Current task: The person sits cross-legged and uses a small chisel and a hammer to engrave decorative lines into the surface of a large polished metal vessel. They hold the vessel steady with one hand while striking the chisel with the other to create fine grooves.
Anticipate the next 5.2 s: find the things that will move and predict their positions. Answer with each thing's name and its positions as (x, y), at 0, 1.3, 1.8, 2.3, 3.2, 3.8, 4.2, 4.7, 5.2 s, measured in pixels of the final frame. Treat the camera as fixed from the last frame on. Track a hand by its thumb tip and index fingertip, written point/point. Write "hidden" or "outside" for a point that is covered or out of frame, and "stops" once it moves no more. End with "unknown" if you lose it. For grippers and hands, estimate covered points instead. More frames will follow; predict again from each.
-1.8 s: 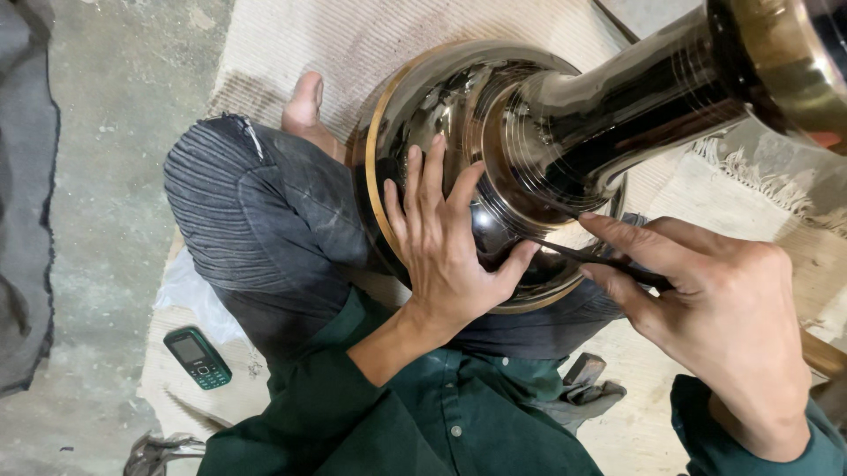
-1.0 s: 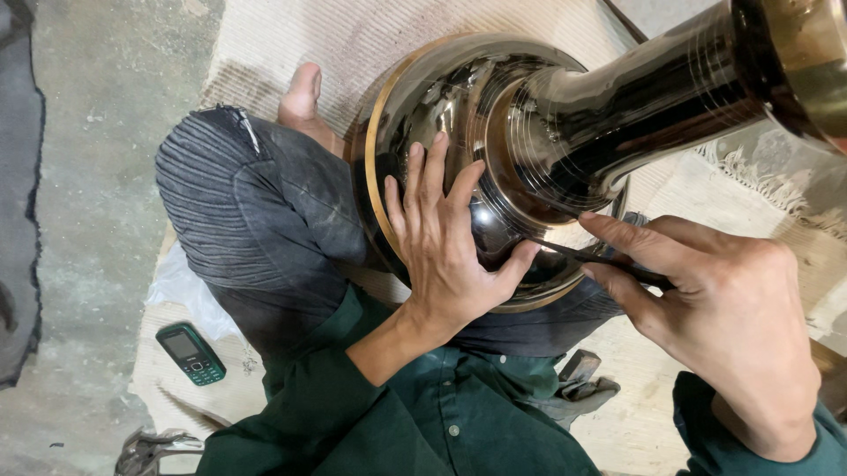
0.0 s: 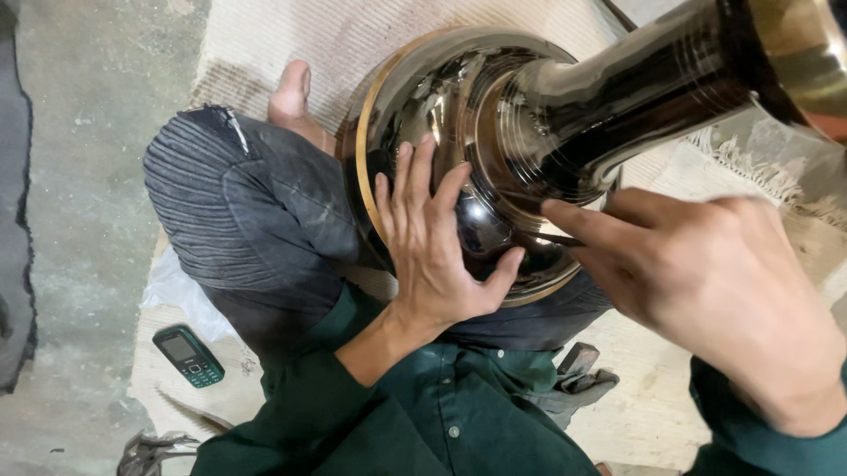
metal divider compass: (569, 233) (516, 220) (510, 215) (524, 214) (528, 219) (617, 261) (620, 261) (606, 256) (605, 256)
left hand: (517, 248)/(459, 164) (511, 247)/(429, 162) (509, 246)/(426, 159) (441, 233)/(375, 151) (427, 155)/(405, 71) (654, 161)/(697, 31) (593, 176)/(564, 46) (525, 240)/(469, 153) (523, 240)/(467, 155)
right hand: (594, 260)/(566, 205) (568, 219)/(506, 203) (545, 203)/(497, 195) (579, 222)/(532, 197) (557, 214)/(512, 197) (613, 290)/(599, 235) (601, 280)/(604, 230) (588, 274)/(587, 213) (584, 271)/(583, 214)

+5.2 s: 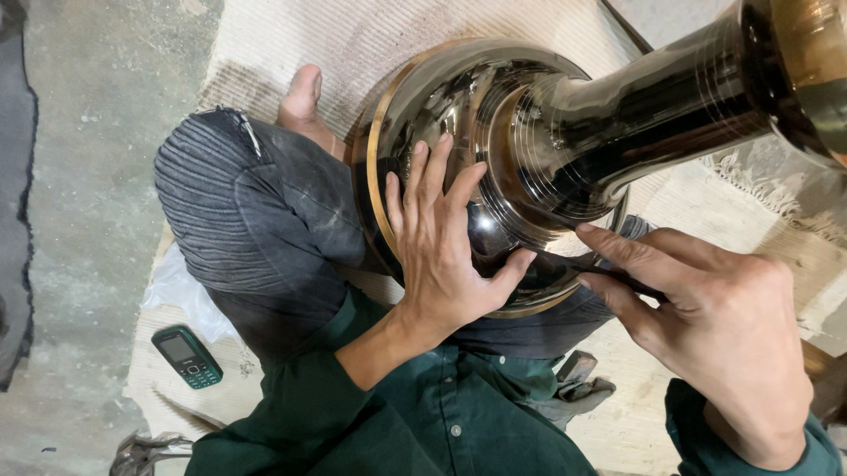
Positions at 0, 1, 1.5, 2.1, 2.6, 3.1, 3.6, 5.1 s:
large polished dark metal vase with brass bands: (561, 143) (562, 133) (563, 131) (567, 137) (574, 154) (591, 193) (591, 223) (571, 199)
metal divider compass: (609, 270) (537, 228) (532, 225) (546, 221) (590, 253) (611, 346) (582, 349) (566, 350)
left hand: (526, 249)/(476, 163) (527, 246)/(458, 157) (526, 249)/(450, 155) (523, 249)/(446, 155) (510, 263)/(452, 164) (475, 295)/(434, 189) (475, 263)/(455, 162) (794, 123)/(745, 55)
right hand: (587, 283)/(588, 227) (567, 230)/(520, 207) (584, 225)/(562, 212) (565, 239)/(543, 203) (592, 272)/(575, 220) (609, 360)/(642, 347) (577, 364)/(600, 359) (633, 352)/(694, 347)

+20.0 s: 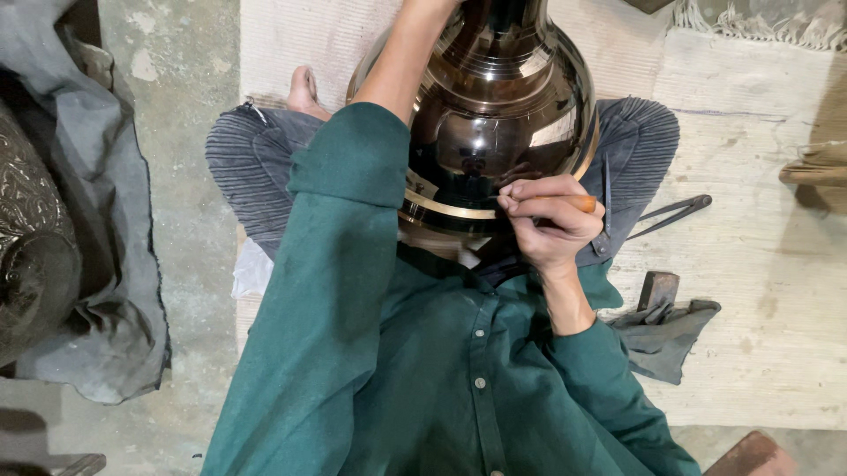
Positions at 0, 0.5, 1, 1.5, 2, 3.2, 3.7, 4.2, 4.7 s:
orange-handled engraving scriber: (553, 202) (546, 203) (600, 152) (578, 129) (573, 128) (577, 136) (570, 146) (568, 152) (568, 159)
right hand: (504, 192)/(512, 207) (502, 197)/(511, 210) (555, 159)/(574, 163) (527, 131)/(542, 135) (523, 126)/(537, 129) (525, 134)/(539, 143) (522, 143)/(535, 152) (519, 149)/(533, 158) (519, 155)/(530, 165)

